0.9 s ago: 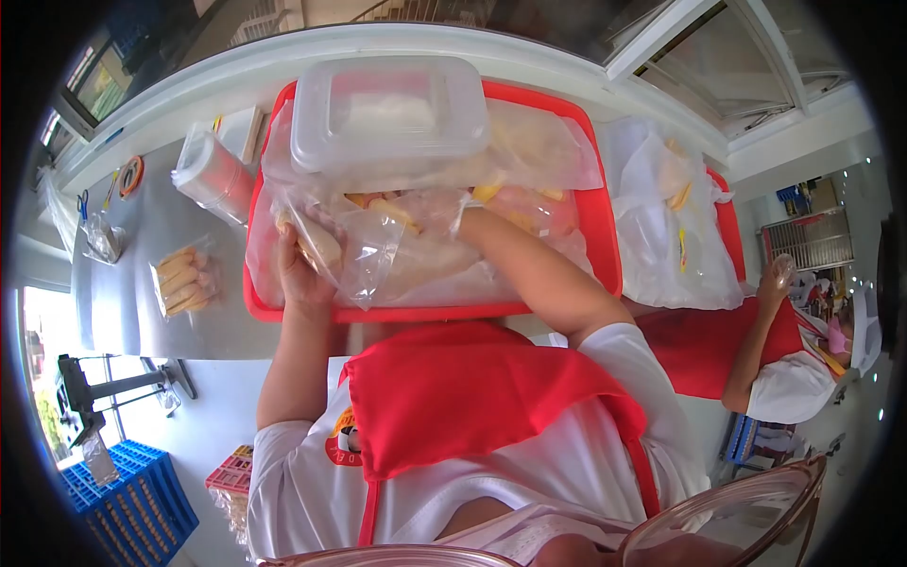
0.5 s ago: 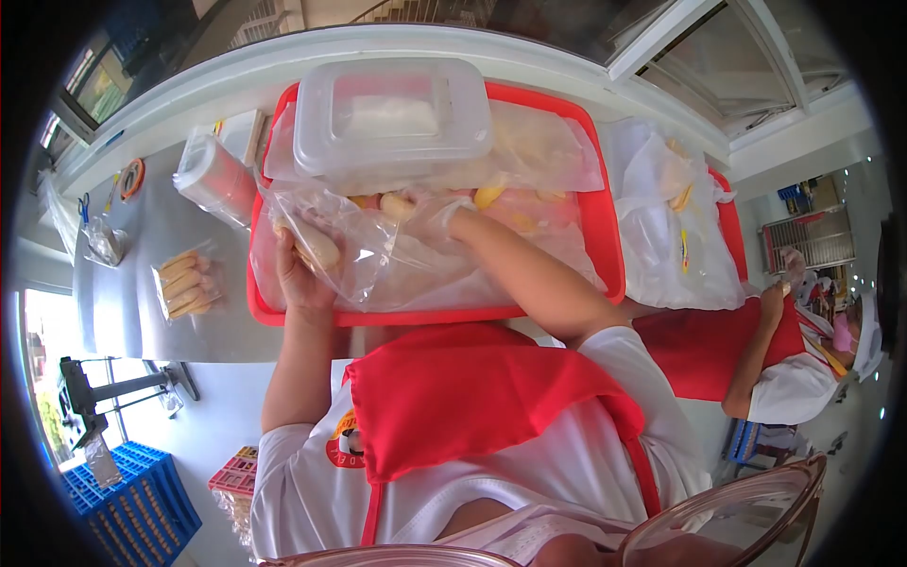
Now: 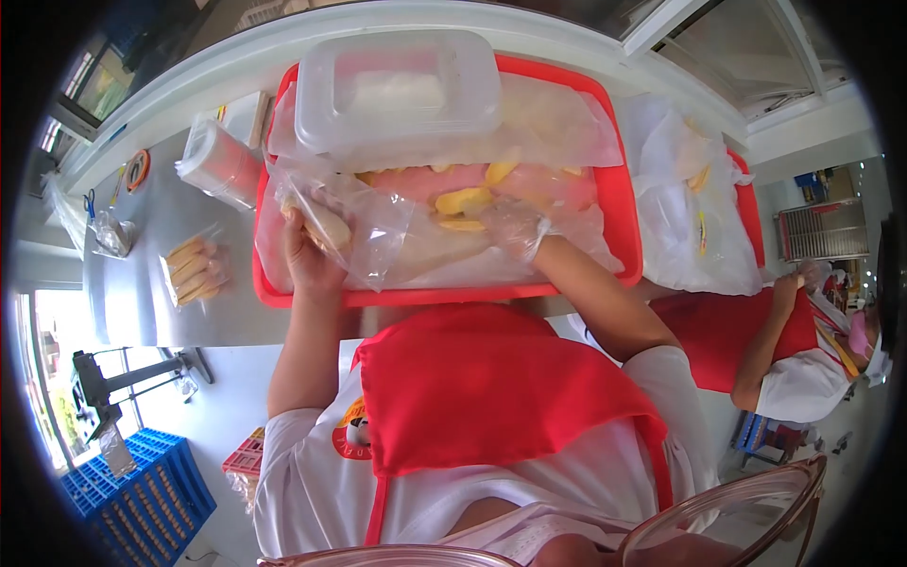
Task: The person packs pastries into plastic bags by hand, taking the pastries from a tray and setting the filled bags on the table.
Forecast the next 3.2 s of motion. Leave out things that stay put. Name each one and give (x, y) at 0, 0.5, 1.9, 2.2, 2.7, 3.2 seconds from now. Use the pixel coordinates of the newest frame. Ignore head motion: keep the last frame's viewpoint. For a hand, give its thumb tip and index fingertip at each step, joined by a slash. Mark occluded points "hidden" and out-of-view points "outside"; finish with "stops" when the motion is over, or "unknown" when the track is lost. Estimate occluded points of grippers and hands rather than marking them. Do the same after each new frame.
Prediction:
clear plastic bag of pastries: (340, 227) (330, 225) (382, 181) (382, 178) (391, 186) (294, 199)
handful of oblong golden pastries: (462, 207) (450, 190) (429, 195) (416, 179) (381, 171) hidden
left hand: (293, 214)/(304, 191) (293, 214)/(308, 190) (362, 198)/(360, 162) (381, 189)/(368, 150) (369, 187)/(385, 164) (273, 212)/(289, 178)
right hand: (479, 228)/(464, 209) (462, 193)/(445, 175) (472, 241)/(464, 193) (470, 224)/(452, 183) (431, 222)/(420, 179) (527, 163)/(528, 154)

